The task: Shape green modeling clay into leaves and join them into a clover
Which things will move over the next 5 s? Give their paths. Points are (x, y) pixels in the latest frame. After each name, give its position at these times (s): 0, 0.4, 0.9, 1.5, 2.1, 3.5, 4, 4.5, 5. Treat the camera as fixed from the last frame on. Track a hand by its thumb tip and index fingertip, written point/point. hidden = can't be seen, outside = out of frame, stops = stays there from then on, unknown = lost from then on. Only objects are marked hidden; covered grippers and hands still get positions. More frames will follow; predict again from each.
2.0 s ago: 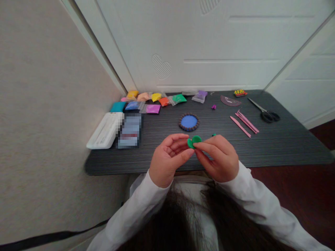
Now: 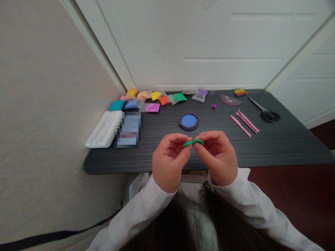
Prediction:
green clay leaf: (188, 144) (189, 142) (188, 142) (187, 143) (187, 143) (186, 137) (185, 136) (184, 140) (185, 141)
green clay leaf: (199, 142) (199, 141) (198, 140) (197, 141) (196, 141) (188, 135) stops
left hand: (192, 147)/(188, 140) (192, 146)/(187, 138) (191, 147)/(190, 137) (190, 147)/(186, 133) (190, 147)/(189, 134) (185, 139)/(185, 131) (185, 139)/(185, 133) (181, 137)/(182, 131) (184, 138)/(183, 132)
right hand: (196, 146)/(202, 141) (196, 146)/(201, 140) (196, 146)/(202, 135) (194, 147)/(199, 134) (194, 146)/(197, 134) (190, 145)/(187, 141) (190, 142)/(186, 140) (189, 140)/(188, 139) (189, 138)/(190, 139)

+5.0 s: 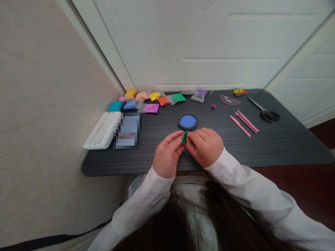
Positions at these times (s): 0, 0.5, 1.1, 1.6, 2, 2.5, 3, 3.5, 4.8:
green clay leaf: (185, 135) (185, 135) (183, 138) (183, 140) (191, 143) stops
left hand: (183, 138)/(182, 132) (187, 142)/(182, 132) (186, 141)/(181, 133) (187, 141)/(180, 134) (191, 148)/(186, 131) (190, 146)/(182, 131) stops
right hand: (188, 139)/(189, 140) (189, 143)/(186, 140) (199, 146)/(193, 144) (199, 146)/(194, 143) (193, 148)/(189, 142) stops

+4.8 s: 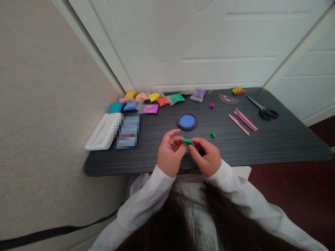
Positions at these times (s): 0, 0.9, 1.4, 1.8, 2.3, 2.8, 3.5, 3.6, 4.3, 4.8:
green clay leaf: (185, 141) (168, 123) (187, 131) (193, 137) (189, 142) (188, 144) (187, 145) stops
green clay leaf: (191, 143) (171, 127) (192, 136) (198, 143) (196, 147) (196, 148) (196, 150) (196, 150) (197, 151) (198, 152)
left hand: (189, 144)/(180, 132) (170, 129)/(165, 122) (189, 139)/(184, 129) (194, 146)/(190, 133) (195, 147)/(191, 135) (197, 149)/(191, 137) (197, 151)/(190, 138) stops
right hand: (191, 148)/(188, 143) (204, 142)/(202, 137) (196, 150)/(198, 130) (199, 153)/(198, 138) (197, 155)/(195, 143) (197, 153)/(192, 146) (197, 156)/(193, 148) (197, 156)/(193, 148) (197, 157)/(193, 150) (197, 159)/(194, 151)

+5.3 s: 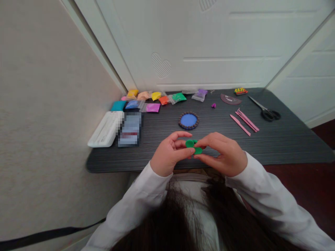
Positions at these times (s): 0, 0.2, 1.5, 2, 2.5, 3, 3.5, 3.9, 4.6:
green clay leaf: (189, 144) (190, 144) (189, 144) (187, 139) (201, 165) (161, 186) (172, 163) (177, 175) (182, 168)
green clay leaf: (198, 151) (198, 151) (195, 141) (195, 143) (219, 177) (188, 192) (189, 168) (196, 177) (195, 173)
left hand: (197, 150)/(191, 137) (197, 151)/(190, 137) (191, 147)/(189, 133) (193, 144)/(181, 126) (206, 184)/(189, 135) (168, 212)/(154, 157) (179, 178)/(172, 153) (183, 195)/(177, 167) (185, 182)/(181, 163)
right hand: (197, 158)/(196, 150) (197, 158)/(196, 150) (199, 145)/(196, 143) (200, 151)/(196, 133) (221, 192)/(212, 168) (191, 215)/(185, 169) (199, 182)/(192, 155) (201, 189)/(196, 166) (195, 184)/(189, 167)

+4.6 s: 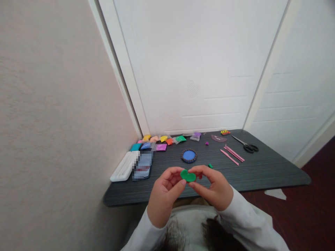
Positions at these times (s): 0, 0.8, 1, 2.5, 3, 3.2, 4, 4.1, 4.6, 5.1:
green clay leaf: (185, 174) (183, 176) (183, 177) (182, 182) (185, 191) (187, 194) (185, 194) (184, 192) (184, 181) (184, 180)
green clay leaf: (192, 178) (190, 180) (190, 181) (188, 180) (191, 183) (192, 185) (192, 186) (191, 184) (190, 177) (190, 178)
left hand: (187, 181)/(184, 172) (186, 180)/(178, 166) (185, 180)/(177, 166) (185, 182)/(178, 169) (182, 191)/(178, 177) (183, 193)/(183, 184) (183, 192)/(183, 184) (183, 191)/(182, 182) (184, 183)/(176, 170) (185, 183)/(178, 169)
right hand: (192, 185)/(188, 174) (191, 186)/(188, 176) (190, 187)/(187, 178) (193, 185)/(189, 174) (195, 186)/(191, 180) (196, 187)/(191, 182) (196, 189)/(189, 181) stops

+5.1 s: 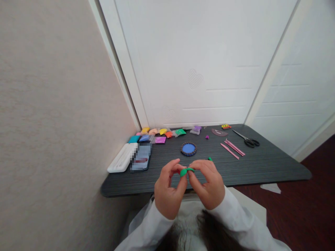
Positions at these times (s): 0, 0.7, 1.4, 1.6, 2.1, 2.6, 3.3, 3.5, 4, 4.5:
green clay leaf: (184, 172) (183, 170) (183, 171) (183, 171) (185, 168) (183, 165) (182, 166) (181, 167) (182, 168) (176, 160)
green clay leaf: (191, 169) (191, 168) (191, 169) (190, 169) (192, 168) (189, 168) (190, 169) (189, 171) (189, 170) (177, 166)
left hand: (185, 175)/(178, 161) (185, 174)/(178, 160) (185, 174)/(179, 160) (185, 174)/(179, 160) (187, 174)/(179, 159) (183, 170)/(175, 158) (183, 172)/(180, 159) (184, 173)/(179, 160) (183, 174)/(178, 157) (178, 162)/(174, 155)
right hand: (192, 173)/(189, 171) (192, 172)/(189, 171) (192, 172)/(189, 171) (191, 172)/(189, 172) (192, 172)/(190, 172) (191, 174)/(189, 167) (192, 176)/(189, 166) (191, 178)/(188, 167) (192, 177)/(188, 166) (203, 161)/(200, 155)

